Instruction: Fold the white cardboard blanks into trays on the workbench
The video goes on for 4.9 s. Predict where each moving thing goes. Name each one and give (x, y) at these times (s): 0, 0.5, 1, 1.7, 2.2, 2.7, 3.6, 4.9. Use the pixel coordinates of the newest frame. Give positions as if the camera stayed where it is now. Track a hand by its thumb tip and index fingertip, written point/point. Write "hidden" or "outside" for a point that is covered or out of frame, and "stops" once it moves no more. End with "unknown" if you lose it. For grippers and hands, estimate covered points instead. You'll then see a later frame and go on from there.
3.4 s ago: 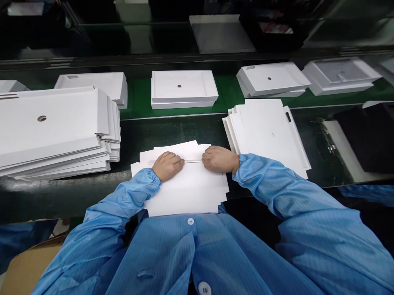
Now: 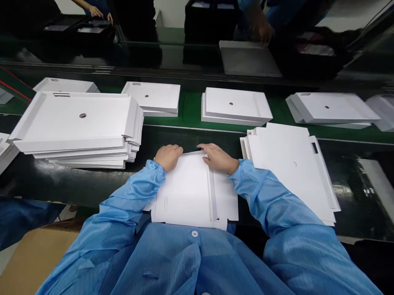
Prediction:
left hand: (176, 155)/(180, 155) (184, 170)/(181, 162) (183, 164)/(186, 160) (183, 151)/(184, 149) (176, 154)/(179, 145) (177, 153)/(180, 147) (181, 155)/(183, 149) (187, 153)/(187, 149)
right hand: (205, 157)/(197, 147) (194, 166)/(198, 163) (193, 162)/(192, 161) (193, 157)/(192, 150) (196, 154)/(195, 149) (195, 155)/(196, 151) (195, 155)/(195, 150) (193, 155)/(191, 149)

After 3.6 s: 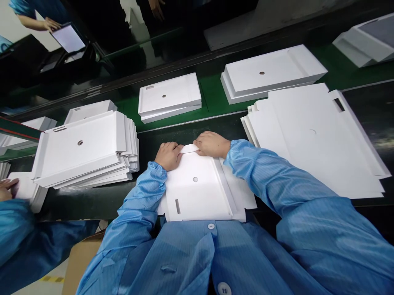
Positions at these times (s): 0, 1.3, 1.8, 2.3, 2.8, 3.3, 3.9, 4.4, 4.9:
left hand: (182, 153)/(184, 147) (188, 150)/(188, 146) (190, 148)/(187, 153) (184, 152)/(187, 148) (182, 150)/(186, 147) (178, 153)/(181, 149) stops
right hand: (196, 151)/(196, 145) (194, 151)/(192, 145) (191, 150)/(191, 147) (194, 148)/(195, 147) (200, 144)/(199, 144) (203, 146)/(204, 146) (207, 150)/(209, 146) (193, 151)/(196, 151) (199, 150)/(199, 144)

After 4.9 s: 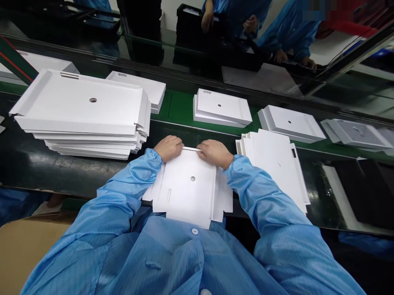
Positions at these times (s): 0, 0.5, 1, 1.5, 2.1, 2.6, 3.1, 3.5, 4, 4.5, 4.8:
white cardboard tray blank: (193, 179) (193, 178) (193, 179) (197, 166) (184, 173) (182, 175) (181, 182) (179, 187) stops
left hand: (181, 148)/(182, 147) (180, 148)/(183, 147) (181, 148)/(183, 146) (178, 164)/(177, 150) (174, 152)/(176, 149) (172, 156)/(177, 154) (172, 167)/(172, 171) (178, 179)/(177, 174) (183, 173)/(184, 173) (180, 169)/(185, 167) (181, 171)/(183, 163)
right hand: (199, 152)/(198, 148) (209, 153)/(211, 154) (211, 152)/(211, 152) (225, 150)/(225, 151) (210, 156)/(214, 147) (210, 161)/(211, 160) (207, 169)/(209, 172) (198, 177)/(194, 173) (196, 172)/(193, 174) (195, 169)/(190, 168) (193, 171)/(190, 164)

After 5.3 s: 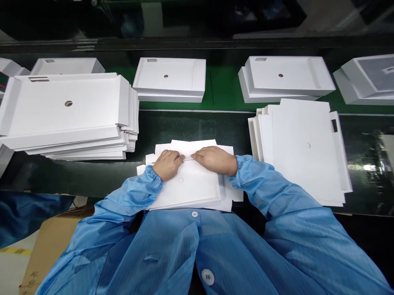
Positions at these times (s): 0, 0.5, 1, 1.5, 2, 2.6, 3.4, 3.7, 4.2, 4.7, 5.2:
white cardboard tray blank: (181, 180) (183, 180) (183, 180) (183, 178) (183, 183) (193, 182) (192, 182) (193, 184) stops
left hand: (181, 160)/(183, 157) (180, 161)/(182, 156) (181, 161)/(183, 155) (180, 159)/(181, 159) (182, 162)/(181, 163) (172, 161)/(172, 155) (170, 164)/(175, 154) (174, 164)/(178, 157) (174, 162)/(178, 157) (173, 166)/(176, 161) (170, 168)/(175, 164)
right hand: (198, 160)/(192, 156) (206, 158)/(205, 157) (205, 160)/(206, 161) (204, 159)/(206, 159) (213, 161)/(214, 162) (216, 163)/(217, 164) (180, 164)/(182, 154) (180, 165)/(180, 157) (178, 168)/(178, 160) stops

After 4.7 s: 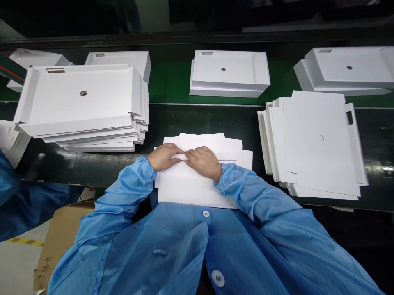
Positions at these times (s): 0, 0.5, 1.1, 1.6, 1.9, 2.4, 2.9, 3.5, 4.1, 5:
left hand: (180, 159)/(183, 154) (178, 160)/(182, 156) (175, 158)/(181, 154) (174, 157)/(182, 154) (173, 155)/(175, 151) (172, 155)/(175, 153) (177, 163)/(178, 153) (179, 161)/(179, 160) (172, 161)/(175, 160) (164, 159)/(165, 158)
right hand: (185, 160)/(184, 153) (187, 160)/(186, 154) (190, 156)/(192, 158) (193, 159)/(191, 154) (192, 154)/(194, 154) (194, 156)/(193, 156) (197, 159)/(197, 159) (198, 161)/(195, 159) (205, 160)/(204, 155) (226, 155)/(227, 156)

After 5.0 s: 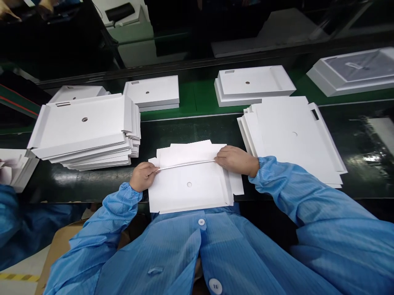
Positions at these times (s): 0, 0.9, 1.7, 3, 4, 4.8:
white cardboard tray blank: (189, 184) (195, 170) (194, 172) (189, 177) stops
left hand: (159, 170)/(160, 169) (159, 172)/(156, 165) (175, 146)/(181, 140) (170, 151)/(172, 146) (177, 165)/(173, 160) (180, 158)/(184, 155)
right hand: (216, 160)/(218, 162) (236, 158)/(238, 159) (200, 142)/(195, 125) (203, 147)/(201, 149) (202, 155)/(200, 156) (196, 152)/(192, 154)

